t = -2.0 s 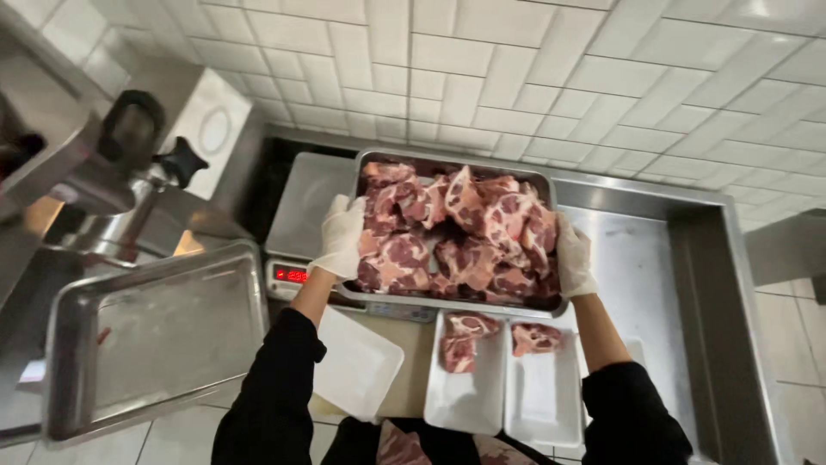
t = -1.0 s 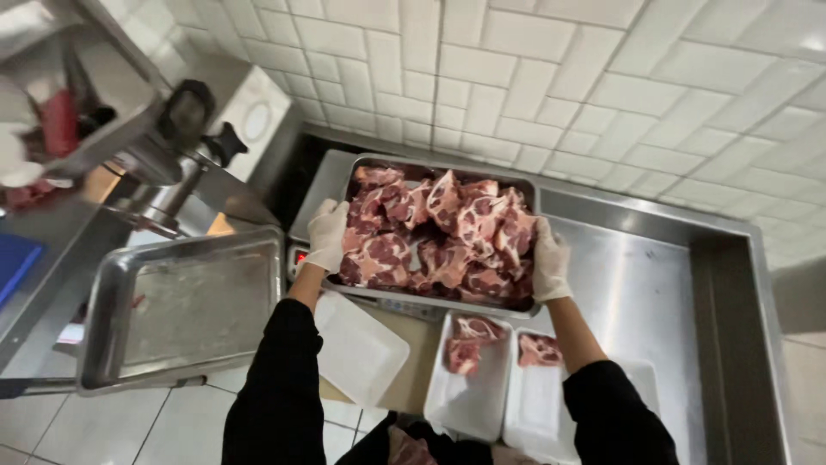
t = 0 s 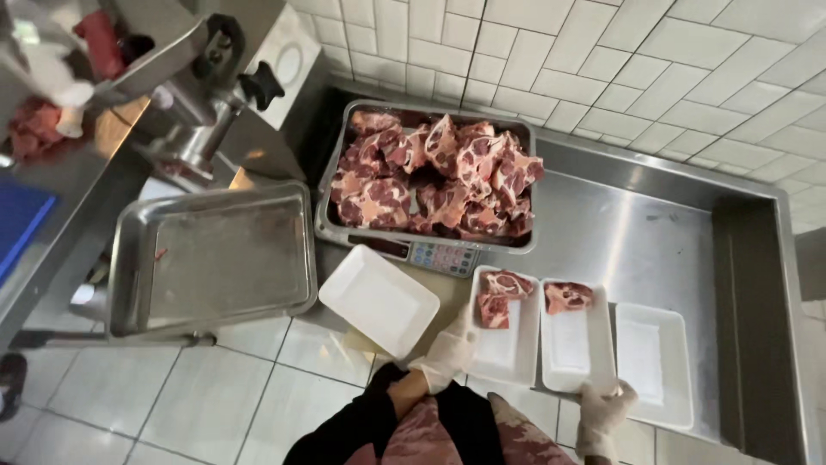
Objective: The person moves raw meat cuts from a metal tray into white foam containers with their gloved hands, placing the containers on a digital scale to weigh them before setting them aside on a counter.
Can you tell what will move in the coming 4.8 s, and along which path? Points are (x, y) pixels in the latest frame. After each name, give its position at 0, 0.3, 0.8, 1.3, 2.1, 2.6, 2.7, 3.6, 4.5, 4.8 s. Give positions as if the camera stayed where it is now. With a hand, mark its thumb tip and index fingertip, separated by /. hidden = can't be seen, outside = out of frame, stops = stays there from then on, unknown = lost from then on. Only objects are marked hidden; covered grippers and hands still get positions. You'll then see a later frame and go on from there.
white foam tray with two meat cuts: (503, 325) (484, 374) (405, 226) (362, 184) stops
white foam tray with one meat cut: (576, 336) (570, 368) (574, 372) (419, 198) (419, 180) stops
empty white foam tray: (378, 301) (378, 301) (378, 301) (378, 301) (378, 301) (378, 301) (378, 301) (378, 301) (382, 310) (425, 313)
empty white foam tray: (652, 364) (652, 364) (652, 364) (652, 364) (652, 364) (652, 364) (652, 364) (652, 364) (637, 332) (547, 326)
left hand: (474, 332)/(467, 301) (447, 367)/(448, 338) (369, 235)/(365, 200) (310, 149)/(293, 133) (310, 265)/(261, 260) (361, 368)/(318, 360) (356, 367)/(315, 359) (354, 372)/(318, 367) (364, 349)/(348, 310) (400, 335)/(389, 306)
right hand: (583, 380)/(615, 381) (580, 378)/(592, 379) (606, 368)/(602, 358) (471, 200)/(465, 194) (521, 307)/(528, 296) (502, 344)/(514, 319) (500, 344)/(513, 320) (501, 346)/(513, 323) (656, 349)/(636, 338) (592, 338)/(568, 332)

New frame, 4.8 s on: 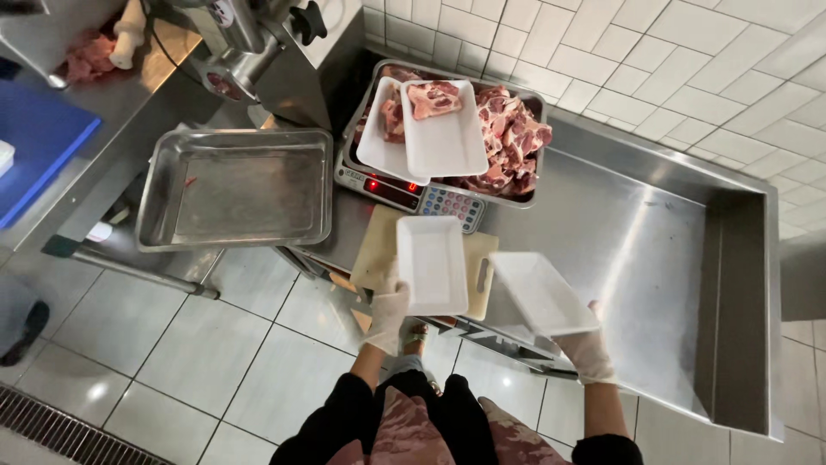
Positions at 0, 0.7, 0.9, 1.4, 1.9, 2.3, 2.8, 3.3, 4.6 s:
white foam tray with two meat cuts: (388, 130) (386, 130) (389, 135) (419, 125) (579, 211) (613, 224) (603, 201) (646, 316) (650, 296)
white foam tray with one meat cut: (444, 128) (444, 128) (444, 128) (489, 96) (696, 256) (676, 274) (664, 268) (675, 361) (709, 343)
left hand: (406, 282)/(398, 255) (380, 151)/(352, 134) (379, 157)/(358, 139) (397, 169)/(383, 149) (542, 239)/(520, 224) (586, 243)/(567, 226) (580, 232)/(572, 217) (615, 341)/(601, 312) (386, 94)/(378, 108)
right hand: (586, 303)/(563, 299) (574, 263)/(586, 251) (517, 173)/(513, 177) (508, 146)/(511, 141) (693, 317)/(703, 300) (696, 307)/(702, 299) (686, 313)/(687, 298) (707, 396)/(703, 393) (554, 141)/(547, 155)

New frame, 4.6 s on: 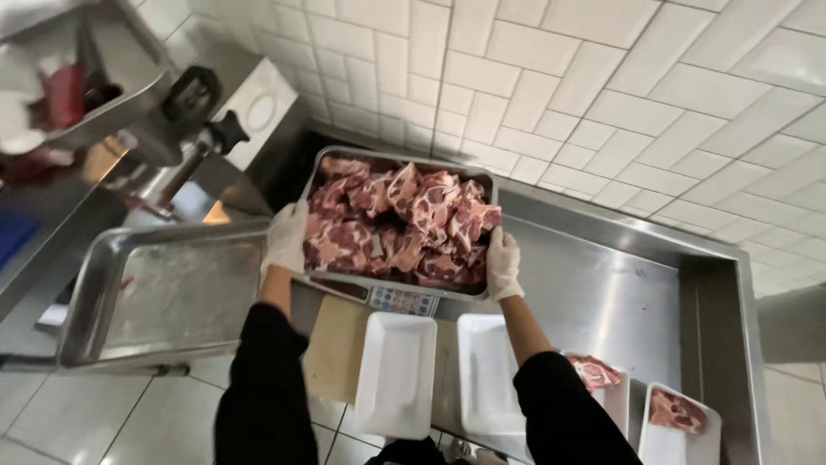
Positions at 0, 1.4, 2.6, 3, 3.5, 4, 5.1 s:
metal tray of raw meat cuts: (398, 223) (611, 301) (593, 297) stops
white foam tray with two meat cuts: (599, 394) (599, 394) (598, 425) (592, 423) stops
empty white foam tray: (490, 373) (490, 373) (478, 387) (472, 374) (488, 390) stops
left hand: (310, 198)/(308, 206) (533, 285)/(510, 276) (536, 402)/(533, 360) (522, 390)/(521, 352) outside outside outside
right hand: (498, 226)/(495, 237) (684, 324)/(686, 328) (562, 458)/(573, 418) outside/(566, 455) outside outside (174, 354)/(188, 347)

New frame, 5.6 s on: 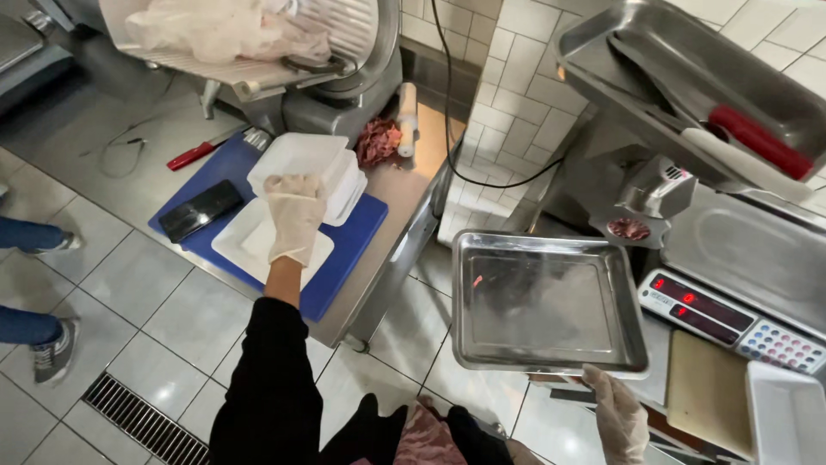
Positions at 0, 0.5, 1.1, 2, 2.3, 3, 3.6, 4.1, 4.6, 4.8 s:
empty white foam tray: (298, 168) (462, 209) (665, 386) outside outside outside outside outside outside outside
left hand: (317, 186)/(314, 192) (416, 265)/(422, 264) (401, 214)/(407, 202) outside outside outside outside outside outside (754, 451)/(703, 428)
right hand: (599, 375)/(590, 370) (547, 311)/(537, 268) (655, 418)/(656, 400) outside outside outside outside outside outside outside

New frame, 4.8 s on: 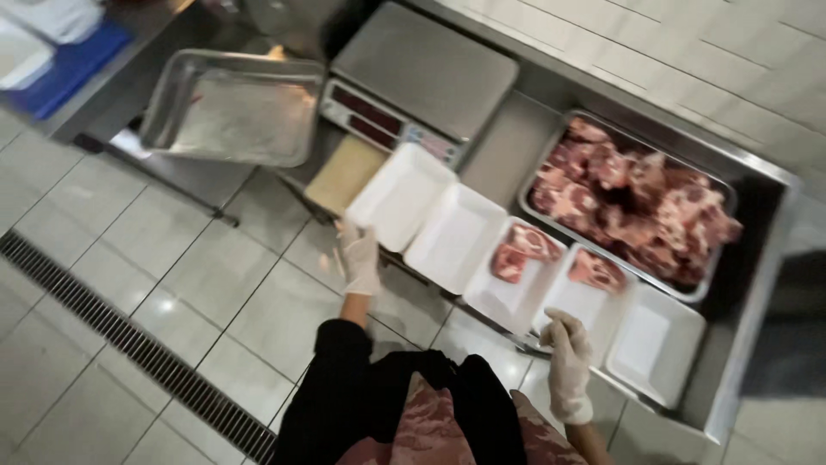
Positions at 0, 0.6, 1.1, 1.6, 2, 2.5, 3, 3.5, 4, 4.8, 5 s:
stack of white foam trays: (58, 15) (58, 15) (58, 15) (58, 15) (58, 6) outside outside outside stops
wide white foam tray: (18, 54) (18, 54) (18, 54) (18, 54) (18, 54) (18, 54) (18, 54) (36, 76) (4, 76) outside outside
left hand: (369, 230)/(341, 215) (245, 308)/(253, 301) (138, 247)/(152, 242) (49, 89)/(22, 65) (61, 24)/(60, 40) outside outside/(18, 16) (2, 86)/outside outside outside outside
right hand: (557, 322)/(549, 314) (318, 256)/(313, 254) (267, 195)/(263, 201) (226, 102)/(223, 102) (240, 101)/(239, 101) (182, 79)/(179, 77) (44, 53)/(37, 51) (53, 59)/(62, 64) (76, 74)/(78, 63) (75, 56)/(71, 50) (63, 69)/(68, 64)

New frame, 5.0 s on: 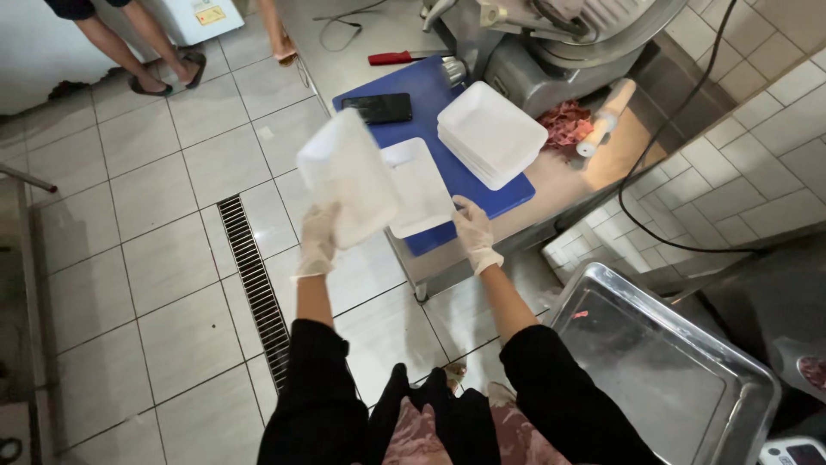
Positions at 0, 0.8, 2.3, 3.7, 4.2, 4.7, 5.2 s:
wide white foam tray: (348, 177) (412, 176) (560, 188) outside outside outside outside
left hand: (343, 193)/(322, 198) (388, 192)/(380, 187) (527, 202)/(544, 195) outside outside outside outside
right hand: (451, 210)/(453, 201) (482, 193)/(471, 195) (567, 233)/(675, 223) outside outside outside outside

